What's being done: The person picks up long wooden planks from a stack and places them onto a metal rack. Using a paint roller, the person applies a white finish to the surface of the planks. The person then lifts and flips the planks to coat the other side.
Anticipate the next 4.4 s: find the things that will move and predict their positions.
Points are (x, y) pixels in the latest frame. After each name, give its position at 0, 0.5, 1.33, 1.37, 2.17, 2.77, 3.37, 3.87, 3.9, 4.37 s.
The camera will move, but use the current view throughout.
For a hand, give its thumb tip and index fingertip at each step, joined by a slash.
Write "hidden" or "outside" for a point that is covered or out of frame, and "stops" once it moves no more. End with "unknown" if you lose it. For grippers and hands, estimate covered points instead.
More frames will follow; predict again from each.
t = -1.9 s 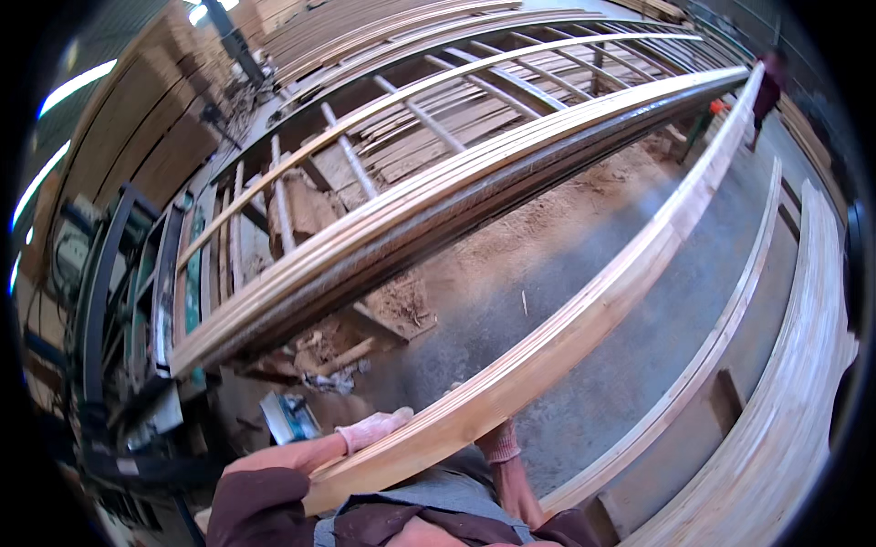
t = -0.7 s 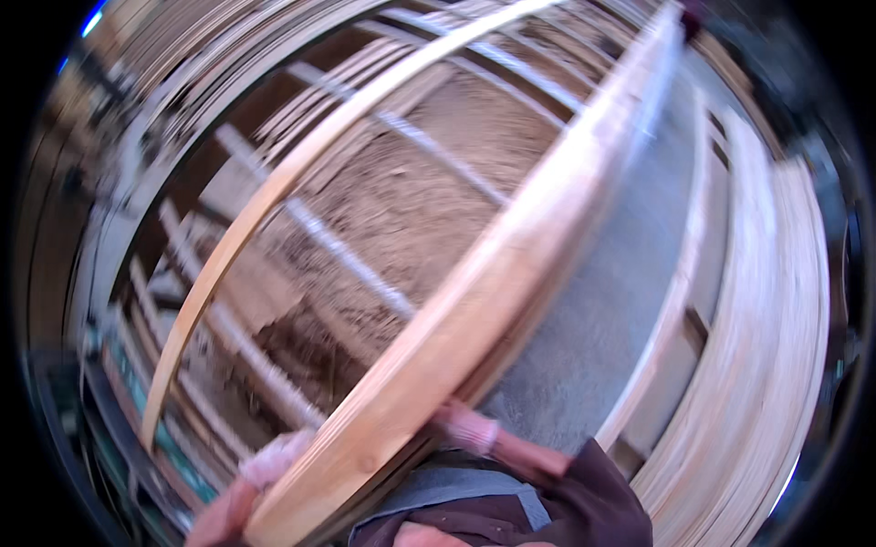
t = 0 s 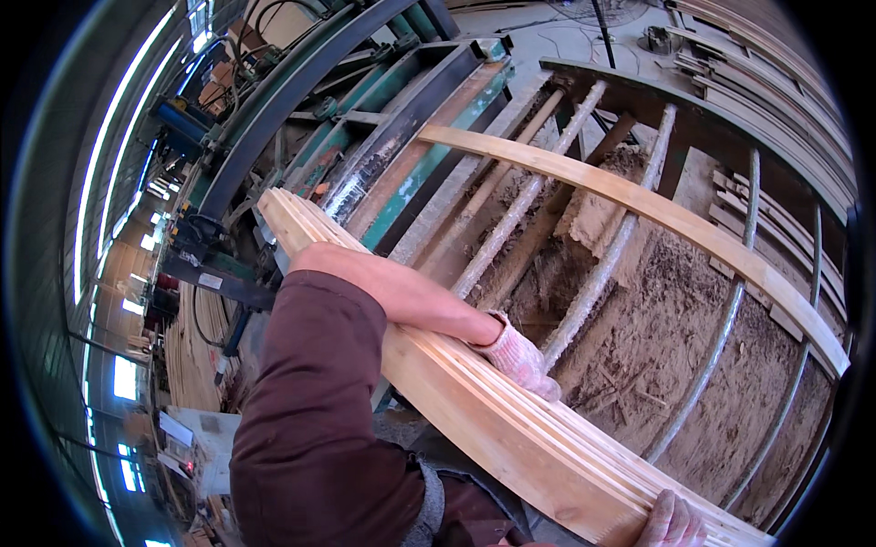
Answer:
bundle of long wooden planks: (527, 438) (516, 431) (556, 383) (553, 376) (600, 345) (627, 376) (738, 451) (721, 469) (715, 448) (569, 340)
left hand: (555, 401)/(525, 394) (572, 424)/(541, 419) (570, 494)/(580, 450) (569, 490)/(575, 448) (578, 411)/(572, 382) (556, 428)/(570, 391) (545, 379)/(568, 321) (533, 407)/(562, 349) (533, 409)/(556, 354) (573, 402)/(569, 370)
right hand: (624, 532)/(672, 488) outside/(690, 505) (667, 495)/(714, 444) (676, 486)/(718, 438) (706, 398)/(736, 367) (649, 459)/(681, 420) (643, 435)/(659, 414) (647, 450)/(655, 445) (649, 447)/(655, 447) (643, 463)/(667, 424)

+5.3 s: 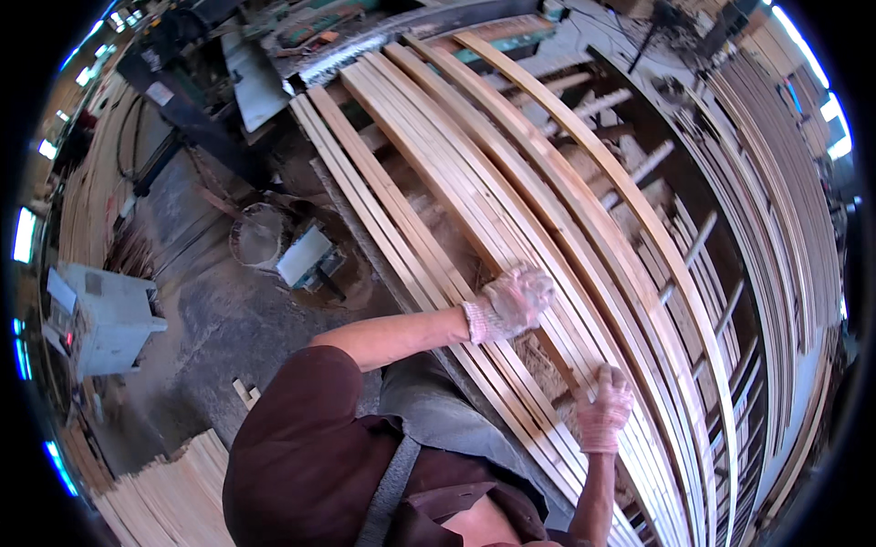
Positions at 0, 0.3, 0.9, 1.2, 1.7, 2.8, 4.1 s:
bundle of long wooden planks: (561, 287) (570, 309) (562, 293) (568, 293) (565, 298) (565, 296) (580, 257)
left hand: (535, 321)/(549, 295) (534, 325)/(546, 297) (532, 319)/(544, 297) (531, 318)/(545, 296) (518, 325)/(530, 304) (515, 285)/(537, 241) (558, 259)/(578, 213)
right hand: (581, 396)/(606, 369) (570, 406)/(596, 381) (579, 403)/(599, 383) (581, 403)/(601, 385) (572, 408)/(595, 392) (569, 380)/(592, 359) (599, 322)/(628, 294)

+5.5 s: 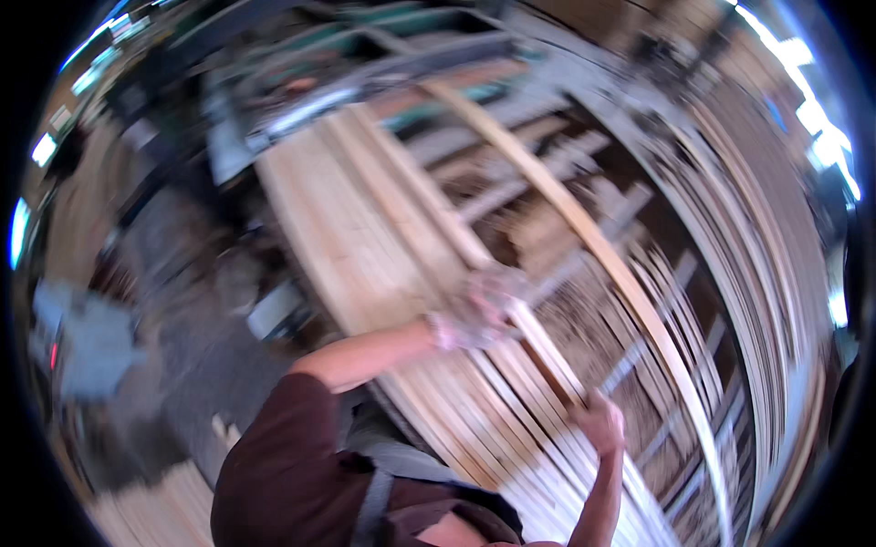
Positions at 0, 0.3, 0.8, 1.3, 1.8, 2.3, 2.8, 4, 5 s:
bundle of long wooden planks: (493, 356) (543, 435) (556, 468) (469, 292) stops
single long wooden plank: hidden (634, 454) (627, 465) (636, 453) (620, 431) (507, 323) (518, 344) hidden hidden
teal hopper paint roller: (275, 310) (275, 310) (275, 310) (275, 310) (275, 310) (275, 310) (275, 310) (267, 324) (520, 467)
left hand: (514, 331)/(525, 289) (488, 305)/(508, 270) (508, 332)/(514, 305) (519, 314)/(517, 302) (492, 319)/(495, 305) (530, 353)/(531, 300) (425, 424)/(437, 391) (262, 489)/(274, 494) (293, 423)/(301, 433)
right hand: (575, 404)/(584, 396) (591, 394)/(587, 405) (588, 395)/(582, 411) (595, 387)/(599, 406) (588, 400)/(594, 409) (608, 404)/(601, 411) (600, 398)/(598, 404) (296, 345)/(308, 337) (522, 479)/(528, 463)

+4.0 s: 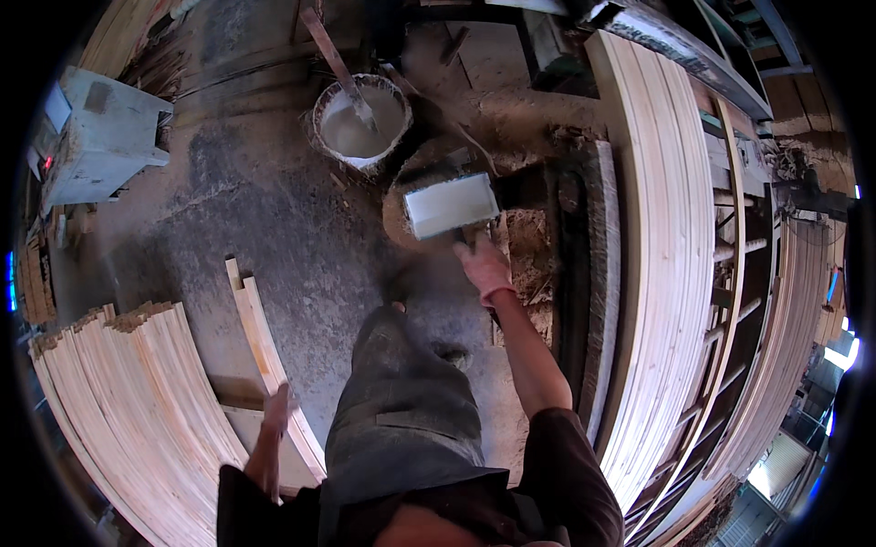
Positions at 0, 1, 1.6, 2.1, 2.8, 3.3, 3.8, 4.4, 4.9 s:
teal hopper paint roller: (450, 206) (663, 478) (660, 481) (724, 171) (727, 191) (696, 107) (709, 164) (670, 79) (694, 172)
left hand: (292, 382)/(299, 386) (404, 337)/(401, 348) (434, 342)/(420, 334) (521, 154)/(526, 168) (628, 130)/(628, 123) (623, 145)/(622, 134) (613, 137)/(616, 115) (574, 78)/(599, 102) (577, 81)/(594, 109)
right hand: (464, 247)/(476, 242) (632, 490)/(639, 479) (639, 489)/(643, 480) (718, 204)/(717, 203) (725, 239)/(719, 231) (702, 150)/(695, 146) (701, 211)/(694, 202) (672, 124)/(668, 127) (687, 215)/(678, 193)

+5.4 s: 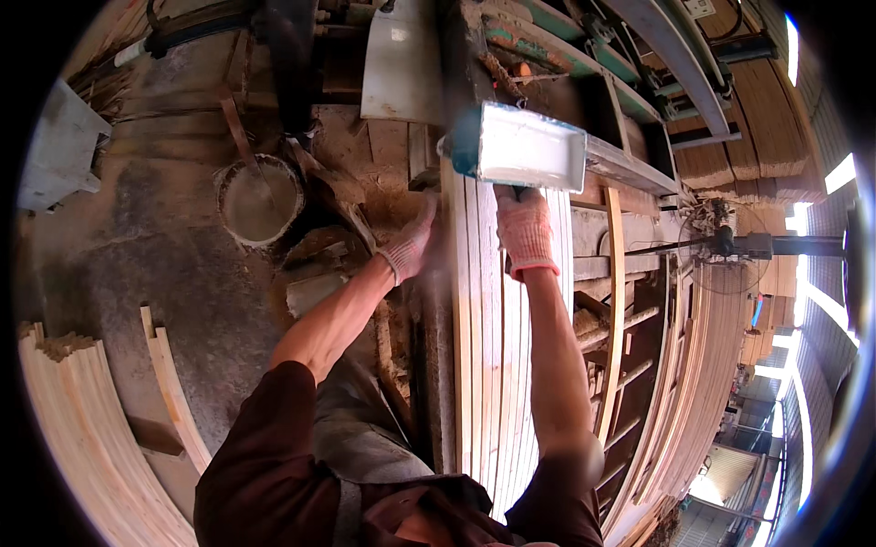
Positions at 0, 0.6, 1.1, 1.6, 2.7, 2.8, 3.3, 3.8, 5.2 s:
teal hopper paint roller: (517, 148) (523, 452) (530, 147) (588, 162) (548, 530) (548, 529) outside outside outside
left hand: (422, 195)/(446, 217) (412, 186)/(446, 211) (412, 193)/(446, 211) (410, 192)/(428, 206) outside outside outside outside outside
right hand: (494, 193)/(497, 193) (517, 479)/(519, 473) (515, 182)/(519, 185) (558, 191)/(561, 183) (540, 541)/(543, 535) (538, 540)/(539, 535) outside outside outside

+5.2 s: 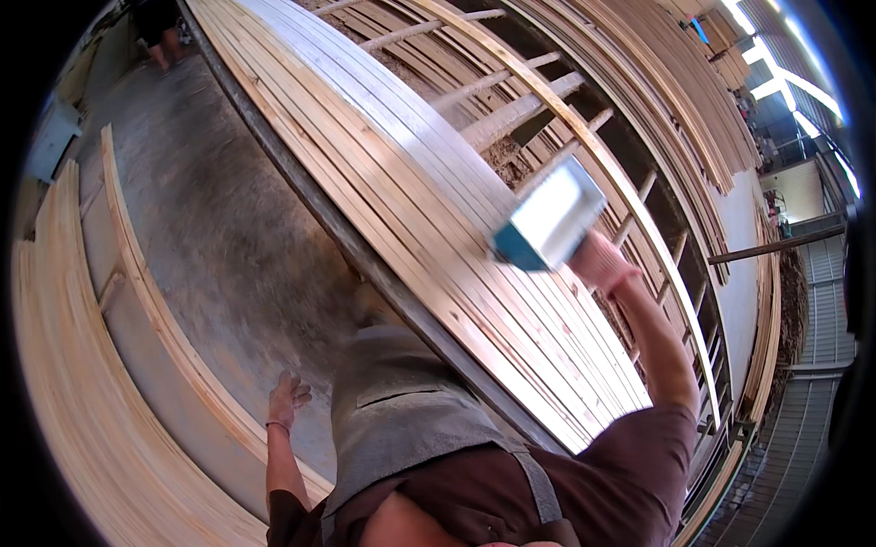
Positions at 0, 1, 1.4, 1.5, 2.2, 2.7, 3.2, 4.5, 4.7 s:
teal hopper paint roller: (549, 215) (657, 403) (672, 432) (669, 432) (686, 481) (684, 473) (688, 487) (657, 500) (666, 506)
left hand: (284, 375)/(302, 383) (486, 505)/(486, 503) (509, 529)/(509, 530) (509, 535)/(508, 535) (548, 541)/(550, 543) outside/(553, 544) (589, 545)/(581, 546) outside outside
right hand: (564, 246)/(561, 243) (664, 421)/(661, 413) (670, 447)/(668, 440) (664, 447)/(663, 437) (684, 491)/(683, 483) (681, 481)/(682, 480) (689, 492)/(690, 487) (659, 501)/(660, 497) (666, 511)/(667, 506)

